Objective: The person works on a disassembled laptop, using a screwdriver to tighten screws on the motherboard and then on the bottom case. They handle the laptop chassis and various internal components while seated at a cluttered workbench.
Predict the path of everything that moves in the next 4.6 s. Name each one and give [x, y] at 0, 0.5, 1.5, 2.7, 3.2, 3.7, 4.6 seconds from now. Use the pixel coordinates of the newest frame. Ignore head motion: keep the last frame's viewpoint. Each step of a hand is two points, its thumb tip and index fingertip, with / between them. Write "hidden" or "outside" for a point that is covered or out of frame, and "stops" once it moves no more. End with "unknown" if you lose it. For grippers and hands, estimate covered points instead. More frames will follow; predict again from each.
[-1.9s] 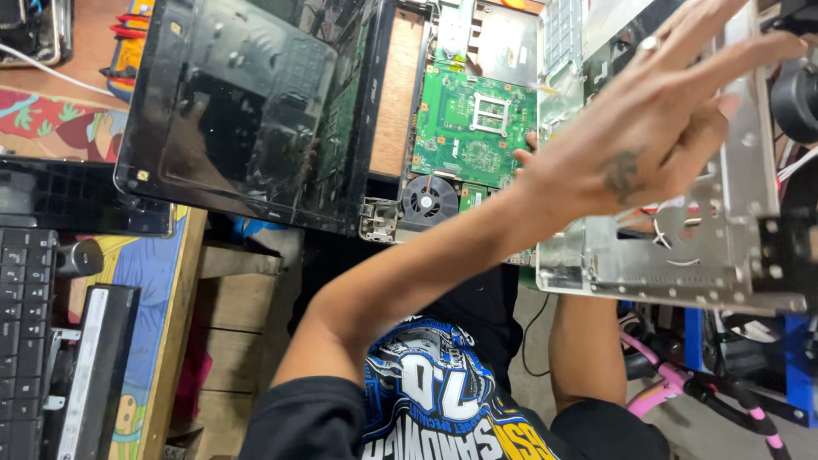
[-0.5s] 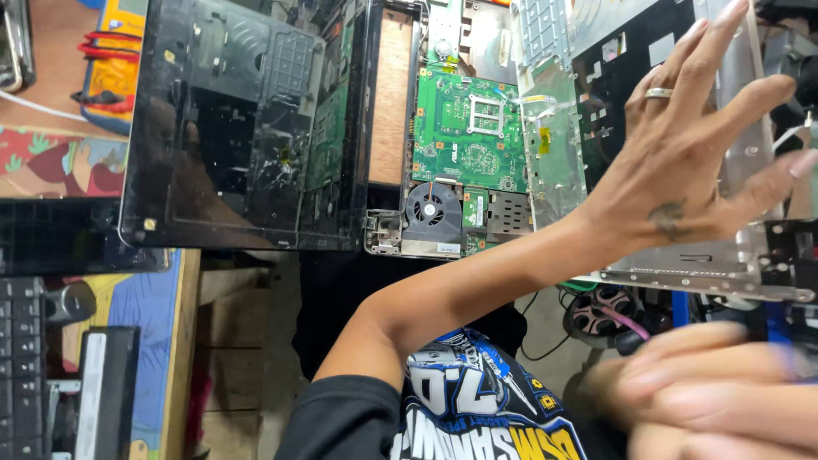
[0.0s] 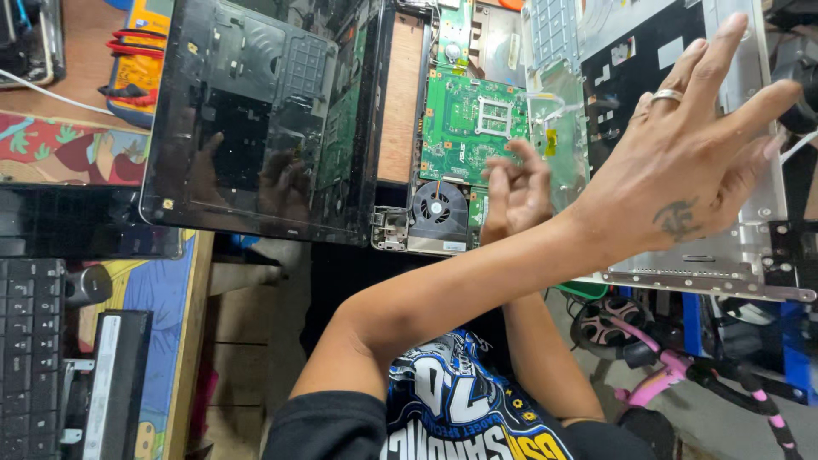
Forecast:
white laptop palmrest cover with metal underside: [658, 121] [665, 114] [655, 112] [650, 113] [642, 111] [643, 115] [643, 118]
left hand: [763, 146]/[778, 100] [776, 143]/[792, 67] [765, 160]/[769, 64] [749, 161]/[766, 56] [735, 158]/[755, 48] [724, 162]/[751, 46] [740, 164]/[748, 41]
right hand: [500, 172]/[517, 145] [508, 97]/[509, 75] [493, 91]/[493, 75] [493, 85]/[488, 77] [495, 85]/[494, 80] stops

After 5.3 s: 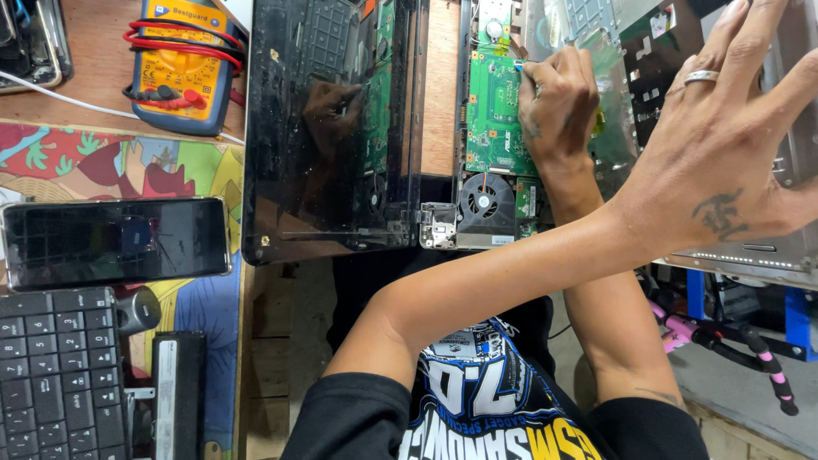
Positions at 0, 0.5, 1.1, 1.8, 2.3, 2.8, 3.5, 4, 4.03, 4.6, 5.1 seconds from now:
left hand: outside outside outside outside outside outside/[816, 61] outside/[817, 56] outside stops
right hand: [526, 75]/[527, 64] [530, 76]/[531, 71] [523, 81]/[526, 76] [526, 84]/[529, 77] [526, 84]/[528, 79] [544, 64]/[545, 67] [528, 65]/[529, 71] [529, 73]/[529, 77] stops

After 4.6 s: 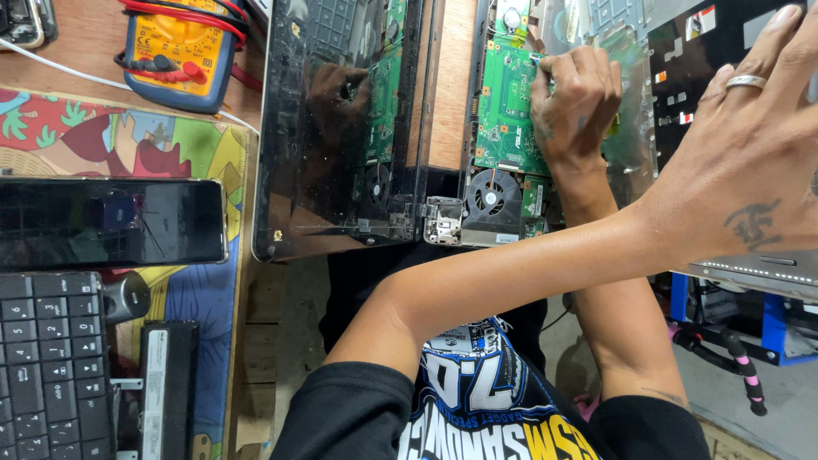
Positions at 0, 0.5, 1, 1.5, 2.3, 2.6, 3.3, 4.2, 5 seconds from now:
right hand: [544, 68]/[546, 70] [542, 70]/[544, 72] [541, 65]/[542, 59] [550, 60]/[540, 55] [553, 54]/[539, 57] [548, 54]/[539, 55] [553, 61]/[539, 56] [545, 57]/[540, 49] [549, 58]/[540, 58]

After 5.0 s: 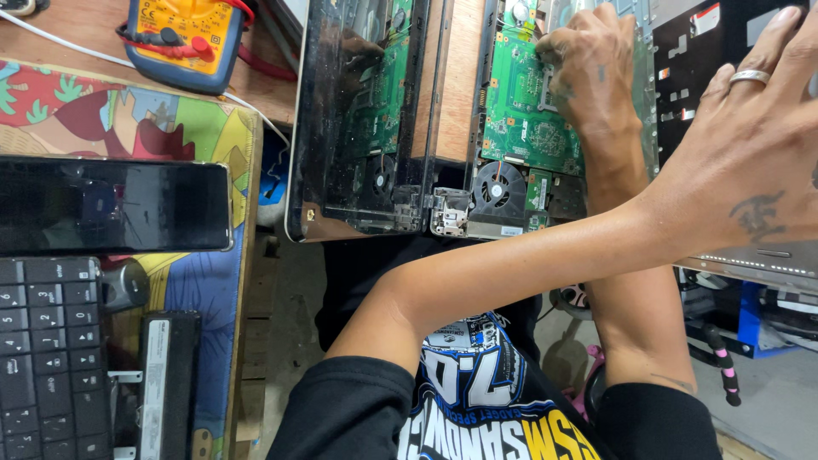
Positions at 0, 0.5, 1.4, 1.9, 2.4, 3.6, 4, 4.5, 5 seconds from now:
right hand: [551, 51]/[542, 51] [555, 50]/[542, 52] [558, 48]/[540, 44] [552, 41]/[538, 32] [559, 41]/[549, 34] [561, 47]/[554, 47] [550, 68]/[547, 64] [549, 65]/[547, 64] [541, 105]/[553, 71]

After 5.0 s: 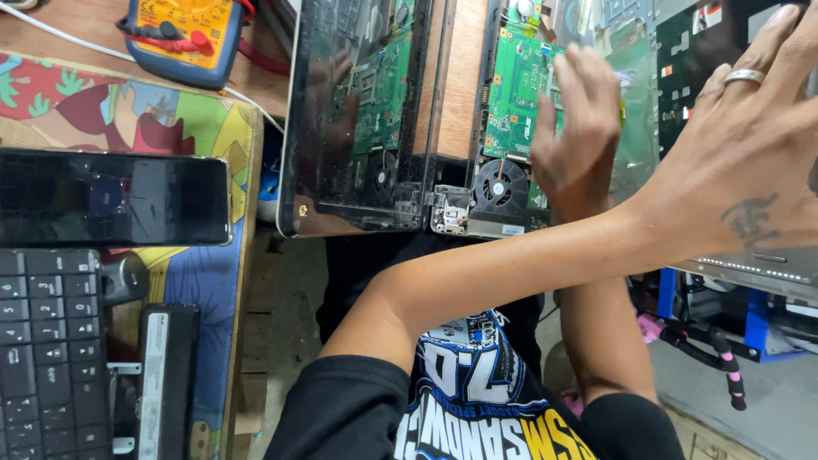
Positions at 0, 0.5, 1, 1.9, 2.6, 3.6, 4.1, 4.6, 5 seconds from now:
white laptop palmrest cover with metal underside: [734, 110] [707, 113] [682, 87] [568, 89] [550, 85] [549, 85] [550, 86] [534, 86] [536, 91]
left hand: outside [797, 152]/[813, 35] [661, 122]/outside [535, 123]/[504, 9] [484, 87]/[461, 46] [488, 96]/[464, 53] [490, 74]/[471, 40] [485, 12]/outside [490, 8]/outside
right hand: [548, 102]/[561, 67] [523, 314]/[522, 269] [690, 235]/[686, 226] [603, 147]/[611, 116] [598, 147]/[620, 120] [589, 153]/[618, 130] [586, 155]/[613, 131] [587, 148]/[614, 125] [597, 148]/[616, 127]

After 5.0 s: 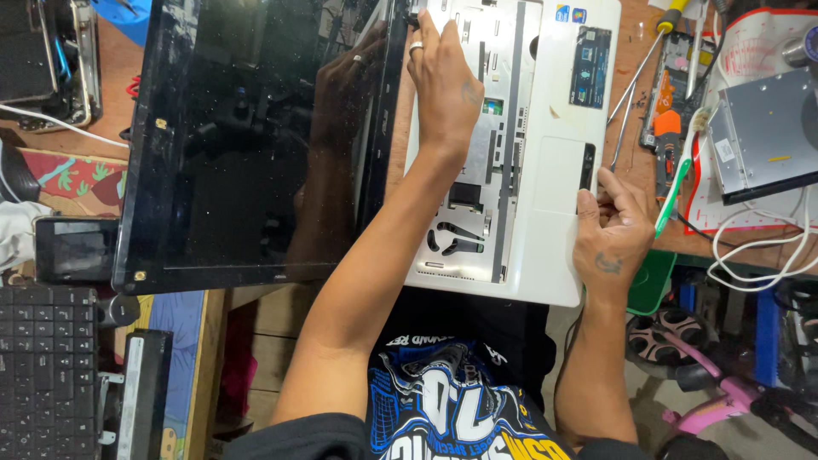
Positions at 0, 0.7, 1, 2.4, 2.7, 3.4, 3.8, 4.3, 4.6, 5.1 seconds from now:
left hand: [457, 70]/[451, 26] [449, 63]/[438, 27] [449, 46]/outside [377, 278]/[383, 285] [372, 259]/[392, 265] [374, 259]/[390, 259] [371, 239]/[388, 239] [371, 239]/[388, 241] [412, 261]/[424, 256] [433, 266]/[443, 256]
right hand: [580, 194]/[601, 170] [576, 195]/[603, 169] [577, 194]/[596, 171] [572, 231]/[598, 207] [428, 286]/[429, 254] [381, 242]/[383, 235] [382, 238]/[386, 236] [418, 238]/[413, 213] [535, 244]/[543, 225] [515, 294]/[522, 280]

